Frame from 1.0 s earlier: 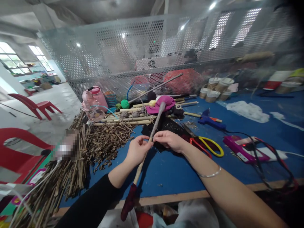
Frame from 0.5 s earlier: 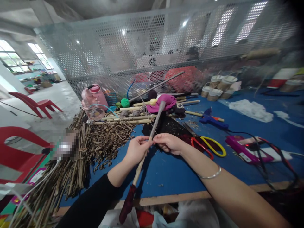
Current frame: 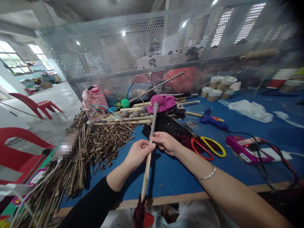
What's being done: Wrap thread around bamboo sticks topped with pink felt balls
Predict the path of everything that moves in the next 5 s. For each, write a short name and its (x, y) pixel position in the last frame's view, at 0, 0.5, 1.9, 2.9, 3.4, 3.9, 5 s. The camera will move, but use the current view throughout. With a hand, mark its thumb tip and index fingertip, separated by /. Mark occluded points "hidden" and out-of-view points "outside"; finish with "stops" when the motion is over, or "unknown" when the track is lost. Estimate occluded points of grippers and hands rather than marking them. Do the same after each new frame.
bamboo stick with pink ball and maroon end: (150, 155) (147, 153) (151, 148) (166, 140) (164, 147) (154, 150) (161, 151)
gray thread bundle: hidden hidden hidden hidden (145, 131) (147, 142) (135, 150)
left hand: (155, 143)/(152, 147) (152, 141)/(154, 146) (146, 139)/(146, 138) (149, 108)/(146, 105) (144, 122)/(142, 122) (146, 136)/(144, 134) (135, 135)/(135, 130)
right hand: (150, 138)/(152, 140) (151, 137)/(153, 139) (151, 136)/(155, 138) (162, 128)/(166, 130) (161, 129)/(165, 131) (152, 136)/(156, 138) (157, 134)/(163, 136)

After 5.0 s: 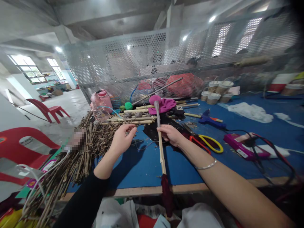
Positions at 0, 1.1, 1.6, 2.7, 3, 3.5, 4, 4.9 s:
bamboo stick with pink ball and maroon end: (161, 144) (161, 142) (160, 144) (153, 145) (154, 146) (150, 143) (150, 143) (150, 140)
gray thread bundle: (136, 142) (137, 141) (138, 144) (149, 149) (150, 157) (150, 155) (150, 158) (151, 155)
left hand: (136, 128)/(137, 126) (128, 130)/(131, 125) (133, 146)/(135, 144) (160, 139)/(153, 146) (156, 136)/(158, 142) (152, 134)/(159, 139) (153, 134)/(157, 139) (155, 137)/(153, 140)
right hand: (156, 129)/(162, 131) (157, 129)/(162, 130) (157, 130)/(162, 131) (153, 132)/(156, 136) (151, 132)/(151, 134) (154, 129)/(153, 130) (154, 128)/(154, 130) (154, 128)/(156, 131)

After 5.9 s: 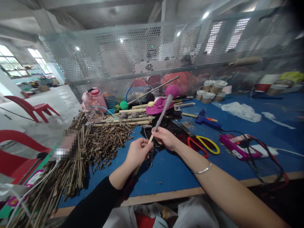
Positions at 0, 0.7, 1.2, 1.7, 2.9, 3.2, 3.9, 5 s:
bamboo stick with pink ball and maroon end: (148, 144) (147, 149) (147, 148) (148, 149) (150, 151) (150, 152) (156, 152) (155, 149)
gray thread bundle: (151, 160) (153, 157) (155, 153) (156, 151) (158, 153) (158, 156) (161, 154) (162, 155)
left hand: (154, 143)/(152, 145) (151, 138)/(155, 143) (152, 140)/(153, 144) (153, 141)/(151, 146) (155, 144)/(144, 131) (157, 148)/(144, 132) (147, 138)/(147, 138) (148, 136)/(146, 131)
right hand: (152, 132)/(154, 132) (153, 132)/(154, 132) (153, 132)/(153, 131) (152, 132)/(154, 132) (151, 135)/(152, 135) (149, 137)/(151, 138) (153, 139)/(155, 138) (155, 144)/(154, 142)

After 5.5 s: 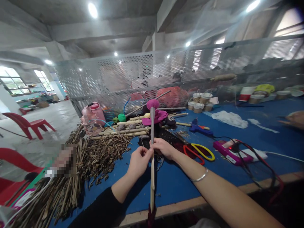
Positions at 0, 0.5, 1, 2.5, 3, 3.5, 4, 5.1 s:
bamboo stick with pink ball and maroon end: (152, 156) (150, 156) (148, 153) (148, 146) (148, 149) (148, 150) (147, 154) (149, 155)
left hand: (152, 150)/(150, 154) (152, 147)/(155, 150) (152, 146)/(152, 150) (151, 148)/(148, 150) (154, 150)/(150, 151) (152, 150)/(149, 151) (150, 147)/(153, 152) (150, 148)/(153, 157)
right hand: (151, 147)/(151, 146) (151, 141)/(150, 141) (151, 140)/(149, 138) (149, 139)/(148, 139) (148, 140)/(149, 141) (147, 141)/(150, 142) stops

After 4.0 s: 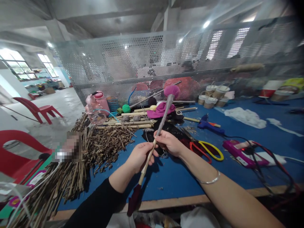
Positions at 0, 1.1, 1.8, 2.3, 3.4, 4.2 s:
bamboo stick with pink ball and maroon end: (152, 149) (154, 150) (158, 151) (158, 152) (156, 153) (153, 153)
left hand: (155, 143)/(158, 147) (156, 144)/(158, 153) (149, 132)/(151, 131) (149, 139)/(151, 138) (161, 149)/(155, 150) (158, 147)/(156, 151)

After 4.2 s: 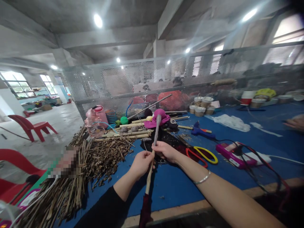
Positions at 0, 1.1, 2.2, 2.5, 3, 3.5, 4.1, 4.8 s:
bamboo stick with pink ball and maroon end: (152, 161) (151, 160) (150, 162) (148, 160) (147, 162) (147, 162) (146, 161) (149, 159)
left hand: (156, 153)/(155, 158) (153, 150)/(156, 159) (153, 149)/(157, 157) (153, 147)/(154, 156) (152, 149)/(152, 156) (154, 153)/(149, 159) (153, 151)/(148, 157) (152, 147)/(153, 156)

